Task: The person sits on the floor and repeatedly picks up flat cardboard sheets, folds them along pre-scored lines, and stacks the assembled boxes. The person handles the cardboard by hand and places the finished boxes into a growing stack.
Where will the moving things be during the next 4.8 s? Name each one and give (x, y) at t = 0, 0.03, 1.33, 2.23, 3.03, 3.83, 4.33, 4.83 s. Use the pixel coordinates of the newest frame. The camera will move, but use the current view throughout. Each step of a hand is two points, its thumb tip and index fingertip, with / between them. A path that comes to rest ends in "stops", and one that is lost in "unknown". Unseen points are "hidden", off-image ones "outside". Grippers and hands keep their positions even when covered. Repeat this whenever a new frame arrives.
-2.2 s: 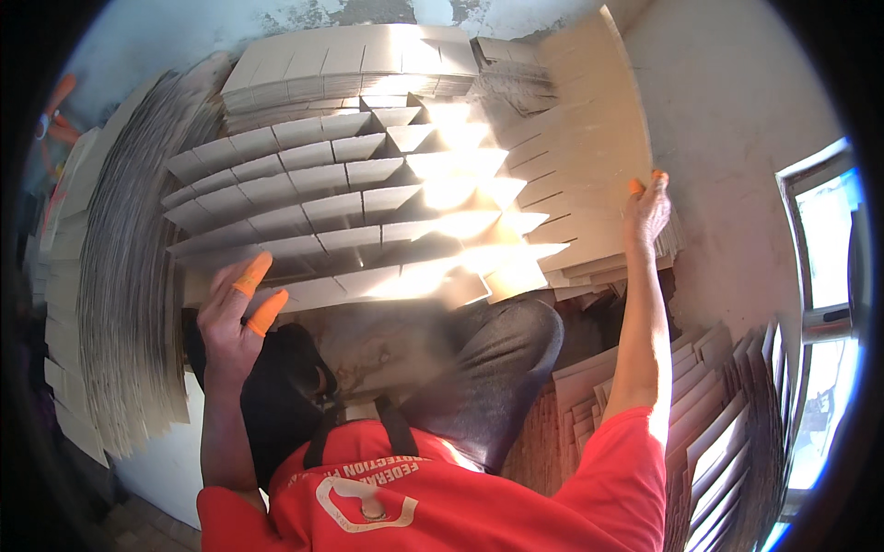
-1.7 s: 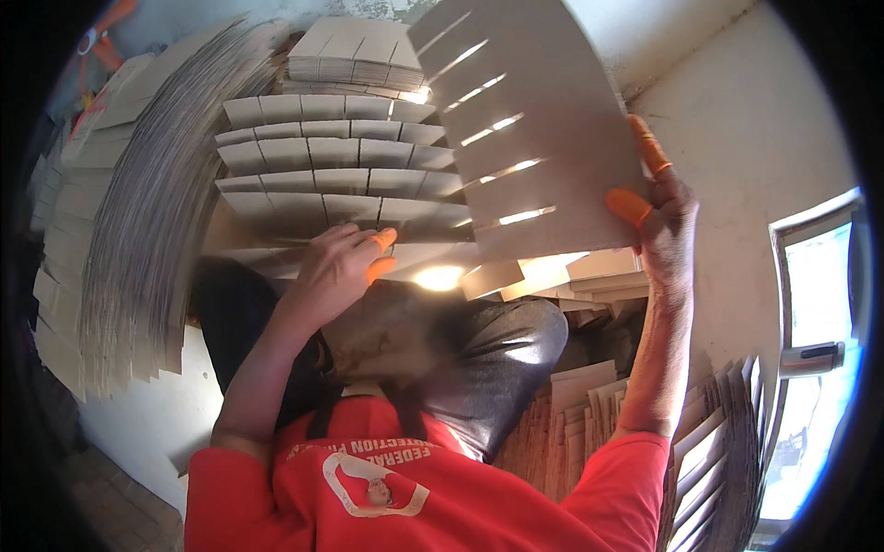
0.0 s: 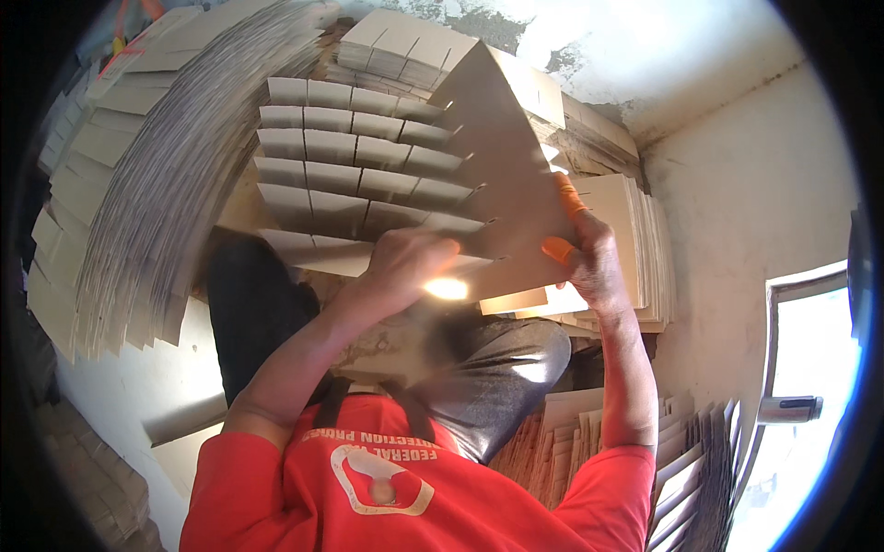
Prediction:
cardboard divider grid: (401, 179) (400, 180) (451, 199) (459, 205) (396, 189) (391, 187) (393, 181) (398, 181)
slotted cardboard sheet: (500, 179) (497, 183) (472, 203) (472, 203) hidden hidden hidden hidden
slotted cardboard sheet: (605, 228) (605, 228) (605, 228) (632, 231) (514, 186) (480, 175) (482, 166) (448, 166)
left hand: (436, 259)/(449, 251) (436, 258)/(449, 250) (442, 255)/(454, 246) (408, 261)/(417, 226) (393, 250)/(396, 239) (393, 248)/(401, 238) (397, 251)/(406, 241) (402, 248)/(411, 242)
right hand: (550, 250)/(558, 180) (544, 250)/(551, 181) (621, 240)/(638, 221) (666, 265)/(672, 264) (596, 197)/(599, 146) (562, 195)/(563, 143) (566, 203)/(570, 150) (506, 207)/(497, 166)

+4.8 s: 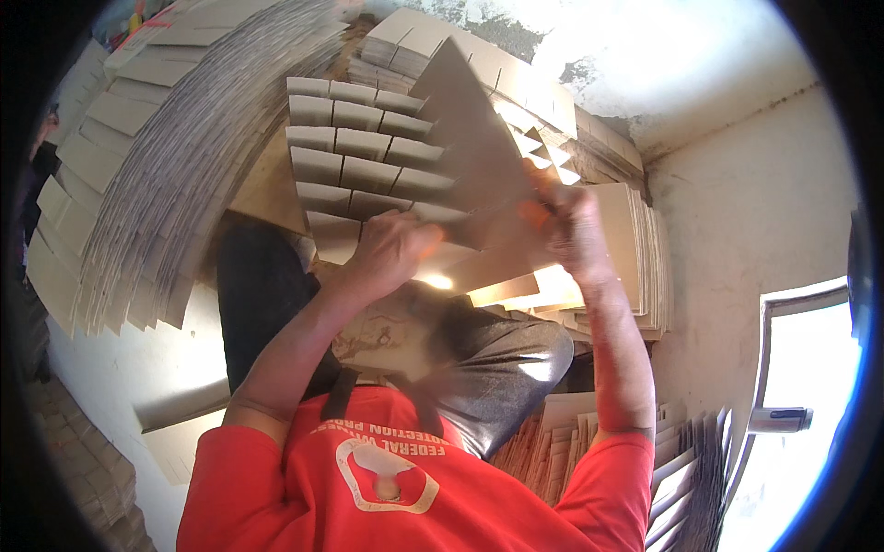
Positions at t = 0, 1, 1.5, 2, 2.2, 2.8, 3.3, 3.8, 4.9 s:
cardboard divider grid: (421, 177) (428, 196) (420, 194) (415, 188) (401, 180) (388, 174) (390, 173) (391, 174) (446, 185)
slotted cardboard sheet: (477, 166) (462, 201) (462, 201) hidden hidden hidden hidden hidden hidden
slotted cardboard sheet: (608, 241) (608, 241) (624, 231) (643, 170) (536, 167) (474, 163) (466, 155) (436, 160) (407, 147)
left hand: (422, 242)/(431, 236) (399, 254)/(416, 211) (370, 246)/(381, 201) (368, 240)/(371, 221) (374, 241)/(375, 227) (377, 239)/(378, 226) stops
right hand: (525, 209)/(519, 169) (623, 261)/(644, 249) (643, 281)/(656, 279) (665, 222)/(697, 185) (593, 222)/(627, 163) (545, 204)/(567, 134) (537, 207)/(557, 136) (515, 215)/(532, 146) (444, 264)/(438, 226)

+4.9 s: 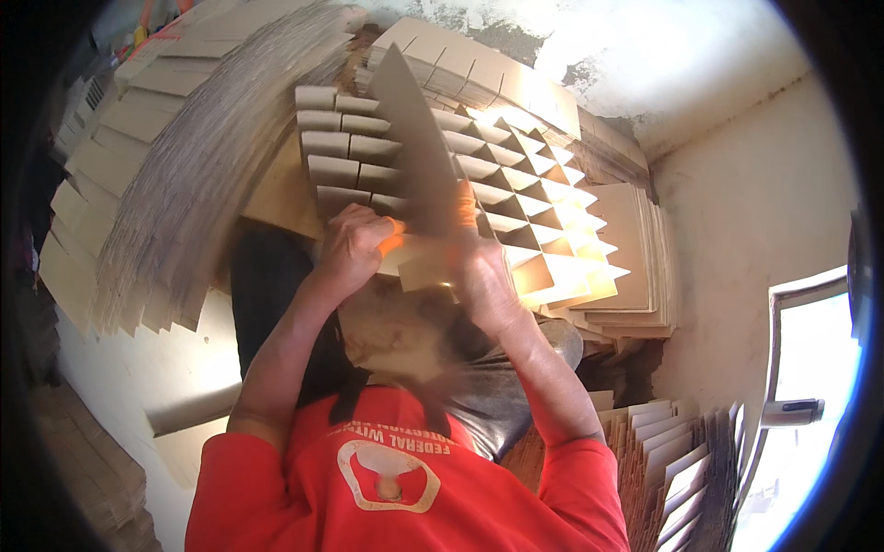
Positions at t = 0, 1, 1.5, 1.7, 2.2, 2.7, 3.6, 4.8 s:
cardboard divider grid: (456, 190) (438, 210) (434, 214) (434, 208) (420, 200) (420, 200) (441, 191) (452, 188)
slotted cardboard sheet: (417, 152) (406, 176) (413, 197) (413, 197) (413, 197) hidden hidden hidden
slotted cardboard sheet: (619, 246) (619, 246) (619, 246) (619, 246) (629, 239) (636, 160) (400, 157) (369, 157)
left hand: (393, 238)/(397, 227) (335, 110)/(354, 101) (369, 135)/(388, 102) (371, 135)/(380, 101) (278, 165)/(281, 135) (331, 235)/(328, 192) (360, 252)/(364, 236) (362, 249)/(367, 235)
right hand: (455, 265)/(450, 228) (448, 283)/(448, 220) (552, 244)/(565, 220) (633, 267)/(653, 257) (649, 282)/(663, 283) (676, 211)/(703, 187) (475, 193)/(482, 132) (406, 227)/(401, 184)

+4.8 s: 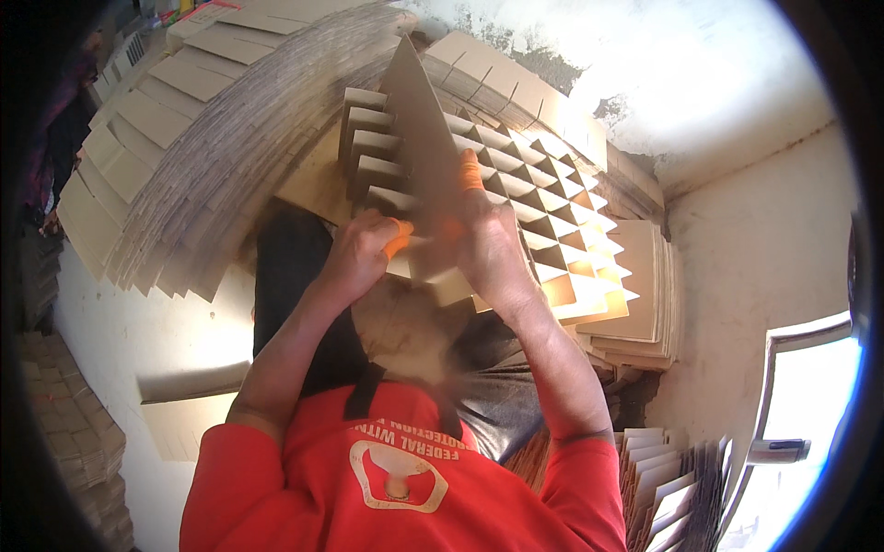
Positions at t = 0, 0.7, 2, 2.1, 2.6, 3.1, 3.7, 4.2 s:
cardboard divider grid: (477, 200) (478, 202) (450, 229) (447, 232) (482, 176) (204, 27) (215, 67) (270, 35)
slotted cardboard sheet: (425, 152) (412, 174) hidden hidden hidden hidden hidden hidden
left hand: (398, 240)/(406, 228) (404, 241)/(407, 232) (439, 187)/(481, 139) (438, 188)/(473, 148) (536, 134)/(500, 131) (208, 51)/(232, 12) (198, 106)/(218, 77) (200, 96)/(231, 48)
right hand: (448, 224)/(450, 182) (429, 256)/(430, 202) (520, 267)/(535, 234) (528, 266)/(540, 228) (567, 258)/(583, 228) (595, 296)/(609, 275) (583, 324)/(589, 314) (626, 305)/(640, 294)

